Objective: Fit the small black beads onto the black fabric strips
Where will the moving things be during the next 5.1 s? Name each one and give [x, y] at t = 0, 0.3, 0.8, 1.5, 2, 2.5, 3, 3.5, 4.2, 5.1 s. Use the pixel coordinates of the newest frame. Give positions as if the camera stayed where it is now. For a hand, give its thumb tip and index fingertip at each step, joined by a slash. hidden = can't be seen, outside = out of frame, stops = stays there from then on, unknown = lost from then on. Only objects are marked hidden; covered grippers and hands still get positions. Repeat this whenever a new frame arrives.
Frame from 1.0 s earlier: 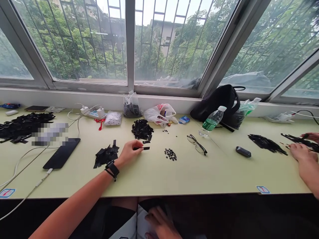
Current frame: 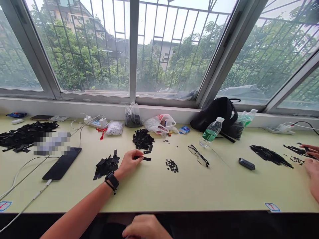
black fabric strip: [147, 159] [142, 154] [144, 153] [147, 158] [147, 160] [147, 161] [146, 163] stops
left hand: [144, 158]/[144, 157] [141, 154]/[140, 153] [142, 153]/[140, 151] [145, 156]/[143, 155] [143, 159]/[143, 158] [141, 162]/[147, 159] [146, 167]/[151, 162] [147, 169]/[151, 159] stops
right hand: [133, 220]/[131, 217] [146, 163]/[147, 166] [149, 153]/[150, 153] [151, 156]/[154, 160] [153, 160]/[154, 162] [153, 157]/[155, 157] [168, 151]/[168, 152] [167, 160]/[168, 160] [148, 162]/[148, 163] [148, 162]/[148, 161]

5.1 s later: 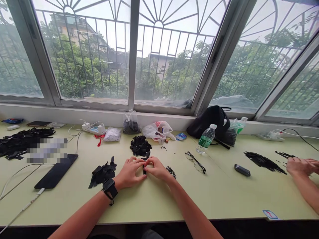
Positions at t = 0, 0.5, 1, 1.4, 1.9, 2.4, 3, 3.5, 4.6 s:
left hand: [147, 177]/[149, 166] [147, 177]/[149, 167] [146, 176]/[149, 166] [146, 177]/[149, 166] [146, 177]/[149, 166] [146, 177]/[149, 166] [147, 177]/[149, 166] [147, 176]/[149, 165] [142, 167]/[146, 166]
right hand: [146, 169]/[145, 168] [145, 169]/[146, 168] [145, 171]/[146, 168] [145, 169]/[146, 167] [145, 169]/[146, 168] [145, 170]/[146, 168] [145, 171]/[147, 168] [146, 171]/[149, 168] [144, 162]/[145, 164]

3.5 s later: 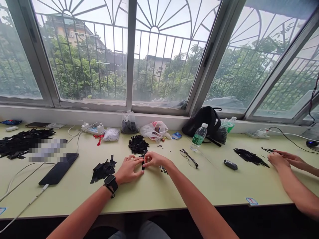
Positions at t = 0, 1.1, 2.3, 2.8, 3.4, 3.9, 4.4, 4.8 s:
black fabric strip: [143, 167] [141, 163] [141, 157] [138, 162] hidden hidden hidden hidden
left hand: [144, 173]/[147, 162] [140, 164]/[144, 163] [141, 159]/[138, 158] [134, 158]/[137, 158] [130, 158]/[131, 157] [110, 160]/[113, 157] [136, 156]/[139, 155] [139, 159]/[140, 158]
right hand: [144, 168]/[147, 165] [142, 160]/[143, 161] [145, 160]/[144, 160] [142, 166]/[140, 166] [148, 158]/[146, 157] [162, 156]/[162, 158] [167, 162]/[166, 163] [168, 165]/[169, 166]

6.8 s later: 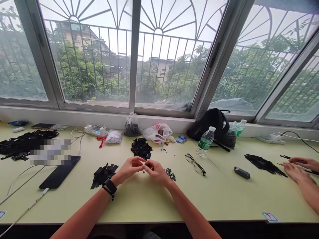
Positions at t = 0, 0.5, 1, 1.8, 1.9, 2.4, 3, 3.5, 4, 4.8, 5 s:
black fabric strip: [145, 165] [144, 168] [144, 172] [143, 168] [142, 167] [136, 164] [138, 166] [140, 169] [141, 172] stops
left hand: [146, 168]/[147, 163] [145, 168]/[142, 167] [143, 171]/[143, 170] [147, 165]/[148, 168] [146, 165]/[146, 168] [140, 160]/[140, 161] [144, 162]/[146, 161] [145, 165]/[146, 162] [147, 168]/[147, 164] stops
right hand: [144, 165]/[144, 168] [146, 168]/[150, 172] [148, 172]/[151, 175] [147, 164]/[152, 169] [149, 162]/[153, 167] [171, 166]/[170, 167] [166, 170]/[165, 170] [161, 165]/[162, 166] [145, 165]/[147, 164] [145, 167]/[146, 163] [145, 169]/[147, 163]

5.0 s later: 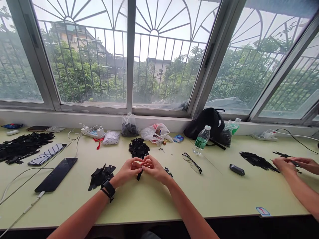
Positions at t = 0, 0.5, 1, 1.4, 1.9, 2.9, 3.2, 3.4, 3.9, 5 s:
left hand: [145, 170]/[145, 163] [144, 170]/[145, 164] [137, 167]/[143, 169] [143, 172]/[146, 175] [141, 168]/[146, 167] [132, 169]/[133, 171] [98, 165]/[95, 168] [97, 170]/[92, 173] [97, 159]/[94, 164] [141, 170]/[140, 172]
right hand: [143, 168]/[144, 163] [143, 169]/[145, 164] [144, 163]/[144, 163] [144, 172]/[141, 165] [144, 168]/[143, 164] [144, 169]/[141, 165] [144, 168]/[142, 168] stops

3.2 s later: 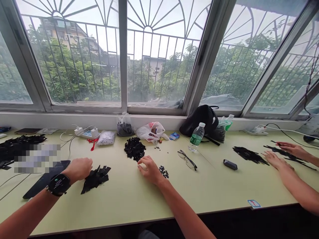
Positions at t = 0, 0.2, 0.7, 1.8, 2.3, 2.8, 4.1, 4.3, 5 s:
left hand: [93, 167]/[90, 170] [92, 171]/[87, 175] [91, 161]/[88, 166] [137, 169]/[136, 172] [134, 167]/[135, 169] stops

